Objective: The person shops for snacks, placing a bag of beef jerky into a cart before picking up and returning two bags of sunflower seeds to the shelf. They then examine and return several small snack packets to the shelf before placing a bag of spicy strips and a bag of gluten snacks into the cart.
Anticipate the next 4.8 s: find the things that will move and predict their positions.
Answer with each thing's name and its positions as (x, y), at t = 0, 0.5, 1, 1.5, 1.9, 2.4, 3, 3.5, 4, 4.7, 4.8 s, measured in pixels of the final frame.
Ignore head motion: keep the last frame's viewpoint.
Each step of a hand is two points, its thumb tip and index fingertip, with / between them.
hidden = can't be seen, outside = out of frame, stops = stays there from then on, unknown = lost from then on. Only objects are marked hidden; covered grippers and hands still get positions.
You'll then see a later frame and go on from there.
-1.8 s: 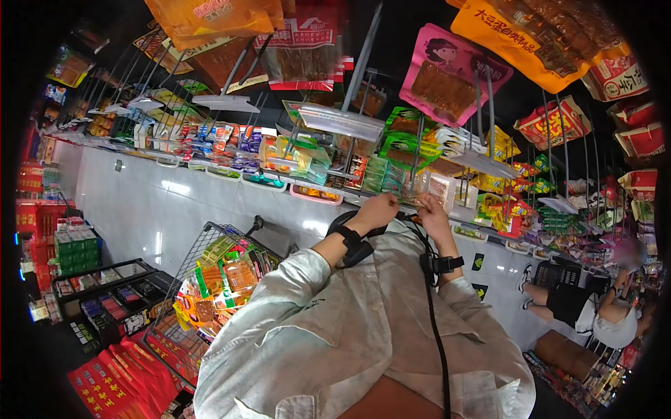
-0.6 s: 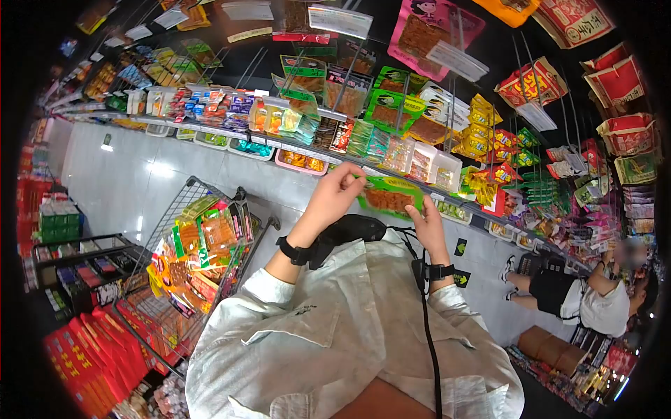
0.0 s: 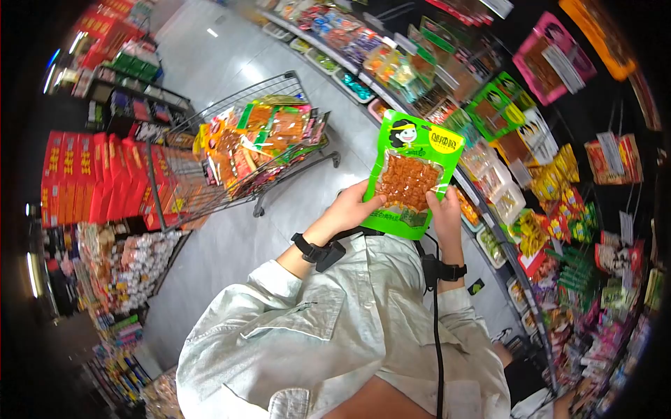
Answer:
bright green snack packet: (411, 176) (362, 173) (310, 168) (277, 154) (264, 146) (258, 139) stops
left hand: (385, 199)/(386, 187) (303, 202)/(306, 191) (241, 200)/(245, 195) (227, 178)/(229, 170) (222, 155)/(221, 147) (235, 153)/(236, 148) (228, 191)/(234, 186) (243, 210)/(250, 204) (284, 231)/(290, 225) (357, 278)/(363, 273) (364, 282)/(369, 276)
right hand: (427, 192)/(432, 184) (342, 198)/(350, 181) (266, 192)/(270, 174) (245, 151)/(248, 143) (237, 125)/(243, 115) (258, 125)/(258, 121) (247, 177)/(249, 171) (262, 225)/(267, 217) (305, 251)/(311, 241) (378, 280)/(383, 270) (380, 285)/(385, 275)

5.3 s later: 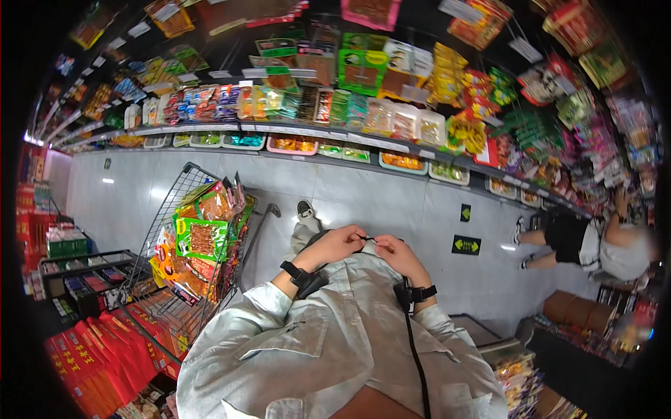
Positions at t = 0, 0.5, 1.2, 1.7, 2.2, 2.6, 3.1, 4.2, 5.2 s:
dark green and clear snack packet: (275, 71) (275, 71) (275, 71) (276, 80) (286, 87) (290, 92) (289, 108) (305, 176) (187, 224)
left hand: (362, 244)/(363, 238) (283, 170)/(287, 164) (253, 110)/(255, 106) (247, 61)/(244, 59) (261, 55)/(262, 61) (257, 58)/(262, 71) (245, 67)/(255, 82) (278, 153)/(274, 156) (178, 261)/(170, 252)
right hand: (376, 249)/(376, 240) (311, 167)/(310, 161) (271, 83)/(277, 71) (266, 67)/(283, 56) (262, 66)/(272, 68) (263, 61)/(278, 67) (260, 67)/(273, 75) (296, 136)/(296, 137) (180, 257)/(175, 250)

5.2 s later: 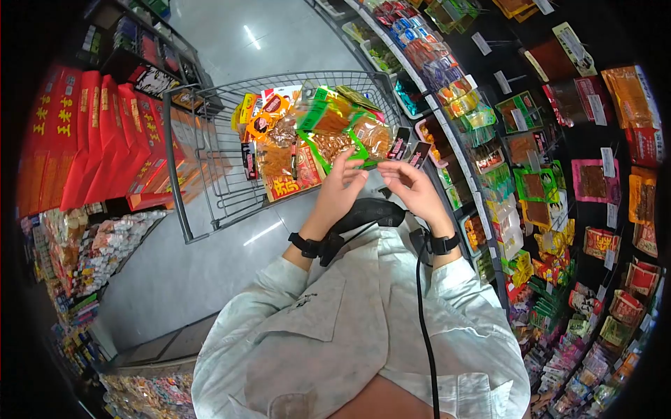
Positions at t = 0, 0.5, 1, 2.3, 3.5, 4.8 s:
yellow and white snack packet: (542, 214) (542, 214) (542, 214) (542, 214) (528, 233) (484, 261)
left hand: (365, 174)/(352, 149) (412, 194)/(416, 186) (472, 245)/(472, 240) (557, 230)/(561, 219) (549, 230)/(538, 224) (506, 288)/(503, 286)
right hand: (385, 181)/(381, 166) (440, 213)/(440, 202) (489, 255)/(488, 246) (559, 250)/(559, 246) (554, 243)/(547, 241) (506, 289)/(508, 288)

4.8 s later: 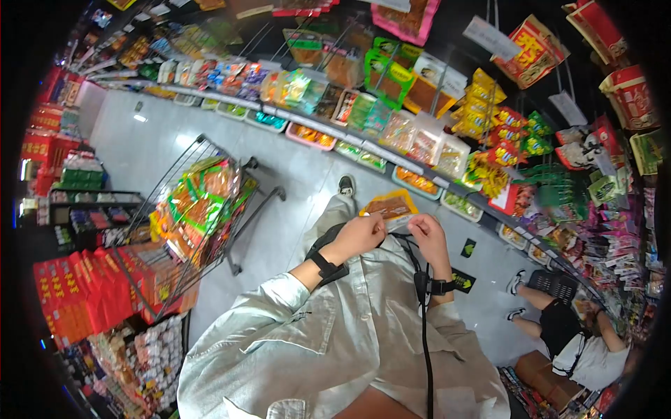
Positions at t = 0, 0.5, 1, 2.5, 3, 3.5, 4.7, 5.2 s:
yellow and white snack packet: (389, 207) (363, 226) (275, 235) (183, 190) stops
left hand: (383, 230)/(380, 229) (329, 265)/(327, 258) (225, 280)/(225, 270) (168, 254)/(172, 247) (189, 266)/(193, 261) (247, 252)/(253, 247) (345, 69)/(350, 68) (367, 10)/outside
right hand: (410, 226)/(412, 223) (355, 255)/(357, 252) (233, 274)/(233, 271) (155, 244)/(156, 237) (188, 266)/(191, 259) (278, 270)/(281, 263) (385, 86)/(388, 79) (418, 38)/(436, 31)

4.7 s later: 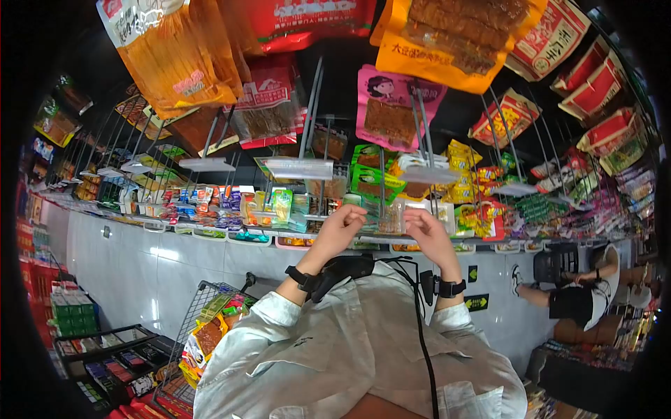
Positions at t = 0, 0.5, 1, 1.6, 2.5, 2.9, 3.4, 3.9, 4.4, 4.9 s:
pink snack packet: (394, 111) (394, 111) (393, 140) (403, 194) (401, 261) (364, 326) (320, 355) (271, 365) (219, 357) (231, 349)
left hand: (363, 220)/(364, 214) (360, 138)/(342, 115) (371, 153)/(363, 146) (366, 213)/(360, 204) (370, 315)/(359, 288) (359, 378)/(346, 362) (301, 410)/(284, 396) (238, 418)/(227, 406) outside/(199, 414) outside/(239, 412)
right hand: (407, 227)/(405, 216) (415, 155)/(426, 137) (411, 168)/(408, 160) (415, 234)/(415, 219) (415, 312)/(414, 301) (394, 363)/(390, 354) (329, 402)/(327, 390) (263, 418)/(260, 407) (214, 400)/(207, 380) (263, 412)/(259, 402)

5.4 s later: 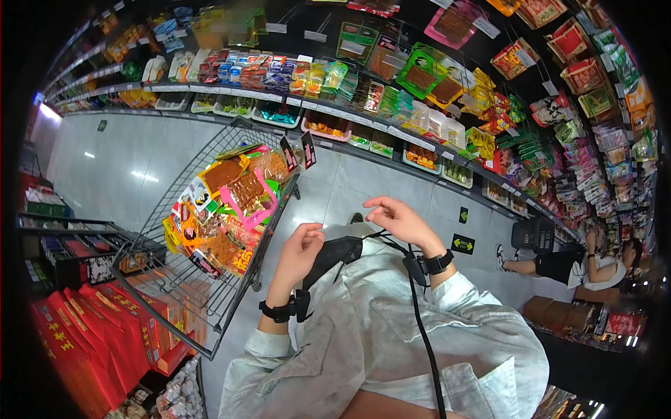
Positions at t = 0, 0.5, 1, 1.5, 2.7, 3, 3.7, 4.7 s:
bright green snack packet: (420, 74) (420, 74) (420, 74) (420, 74) (423, 71) (424, 75) (436, 110) (415, 159)
left hand: (322, 237)/(321, 228) (402, 196)/(400, 189) (435, 158)/(433, 153) (436, 78)/(435, 74) (428, 68)/(422, 62) (428, 71)/(422, 69) (436, 101)/(431, 102) (429, 162)/(425, 163)
right hand: (371, 217)/(366, 208) (441, 190)/(435, 183) (463, 155)/(459, 150) (476, 94)/(472, 86) (433, 75)/(436, 68) (436, 76)/(437, 69) (444, 104)/(442, 104) (440, 152)/(437, 151)

